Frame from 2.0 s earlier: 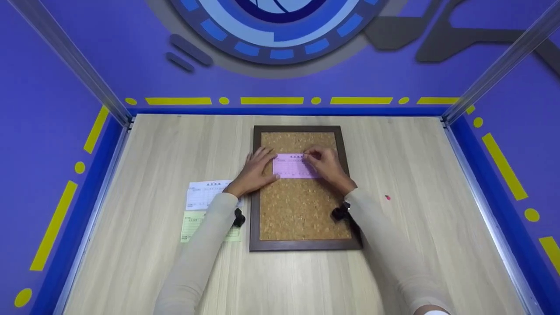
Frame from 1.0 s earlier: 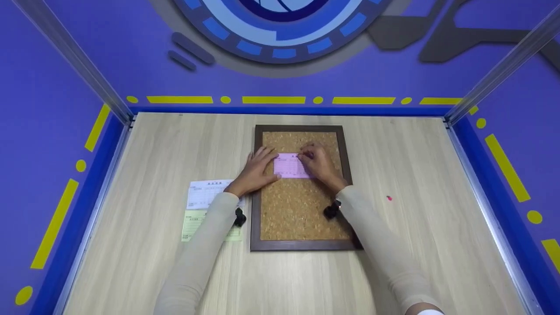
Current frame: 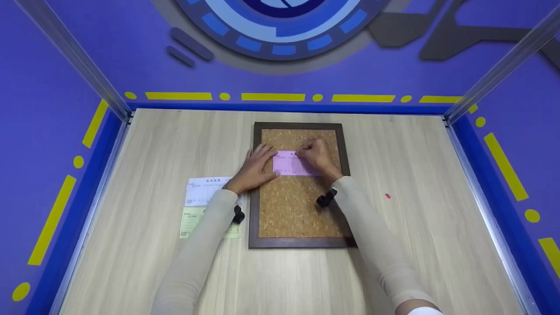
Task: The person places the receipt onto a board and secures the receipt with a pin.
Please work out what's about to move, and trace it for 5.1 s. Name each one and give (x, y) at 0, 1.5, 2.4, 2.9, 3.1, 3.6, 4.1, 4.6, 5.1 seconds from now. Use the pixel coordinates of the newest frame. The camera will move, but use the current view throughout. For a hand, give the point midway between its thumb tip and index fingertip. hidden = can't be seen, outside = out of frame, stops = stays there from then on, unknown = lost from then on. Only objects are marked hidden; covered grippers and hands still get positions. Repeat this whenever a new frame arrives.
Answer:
right hand: (302, 157) (302, 156) (307, 157) (310, 160) (312, 160) (314, 163) (318, 161) (321, 162) (323, 163)

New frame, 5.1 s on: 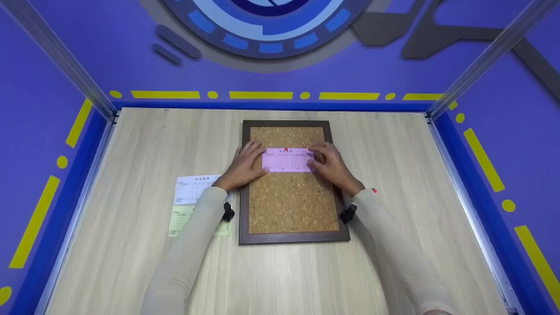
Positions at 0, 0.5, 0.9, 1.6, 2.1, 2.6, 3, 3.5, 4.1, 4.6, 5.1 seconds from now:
left hand: (270, 162) (270, 162) (270, 162) (270, 162) (270, 162) (270, 162) (270, 164) (265, 163) (261, 162) (252, 164) (247, 169)
right hand: (312, 159) (314, 158) (318, 157) (329, 157) (331, 159) stops

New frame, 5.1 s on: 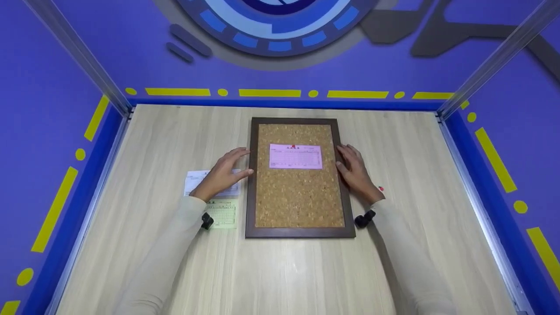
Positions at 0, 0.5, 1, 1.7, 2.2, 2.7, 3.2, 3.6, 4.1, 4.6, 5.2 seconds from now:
left hand: (255, 164) (249, 167) (244, 169) (231, 172) (223, 176) (215, 177) (207, 181) (202, 183) (197, 183) (193, 181) (192, 179)

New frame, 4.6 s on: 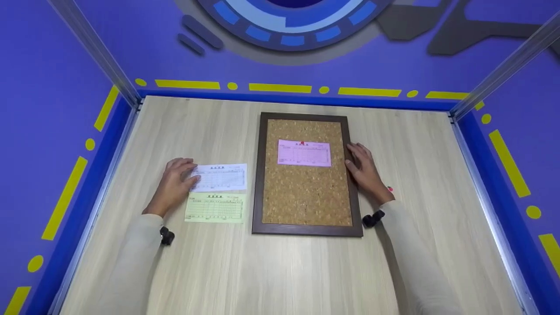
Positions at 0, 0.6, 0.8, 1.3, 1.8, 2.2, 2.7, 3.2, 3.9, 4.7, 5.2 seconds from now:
white receipt: (219, 178) (219, 178) (219, 178) (219, 177) (217, 174) (217, 171) (221, 168) (224, 164) (226, 155) stops
left hand: (201, 174) (200, 173) (200, 173) (199, 175) (196, 169) (198, 163) (201, 160) (203, 159) (206, 157) stops

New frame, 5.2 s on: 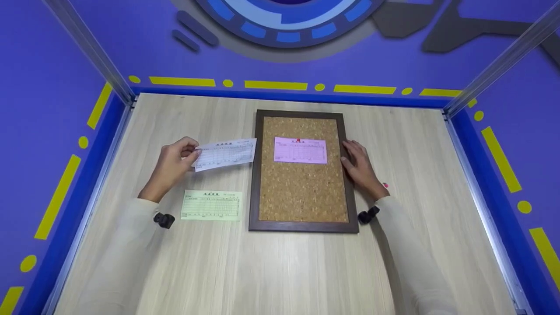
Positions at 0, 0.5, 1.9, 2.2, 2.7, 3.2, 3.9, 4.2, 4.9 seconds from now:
white receipt: (225, 154) (229, 156) (239, 156) (242, 155) (248, 155) (256, 157) (270, 157) (276, 157) (284, 161)
left hand: (204, 154) (208, 155) (218, 154) (222, 154) (228, 154) (235, 154) (250, 154) (255, 154) (264, 157)
right hand: (345, 153) (346, 153) (346, 154) (344, 155) (339, 156) (333, 158) (326, 162) (324, 162) (318, 161)

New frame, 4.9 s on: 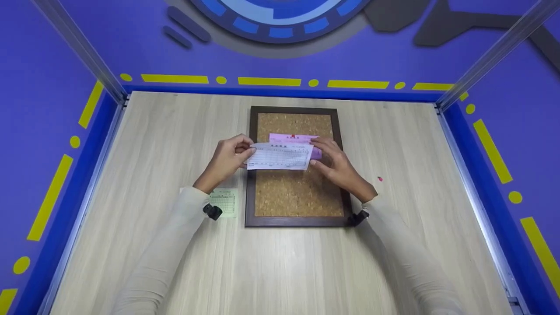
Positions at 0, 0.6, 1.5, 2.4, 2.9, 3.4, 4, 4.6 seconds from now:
white receipt: (279, 157) (283, 159) (294, 162) (295, 166) (293, 167) (295, 164) (296, 168) (295, 170)
left hand: (259, 153) (263, 155) (272, 158) (273, 163) (272, 162) (272, 161) (273, 163) (273, 165)
right hand: (313, 157) (315, 162) (326, 165) (325, 169) (323, 172) (323, 177) (326, 182) (326, 184)

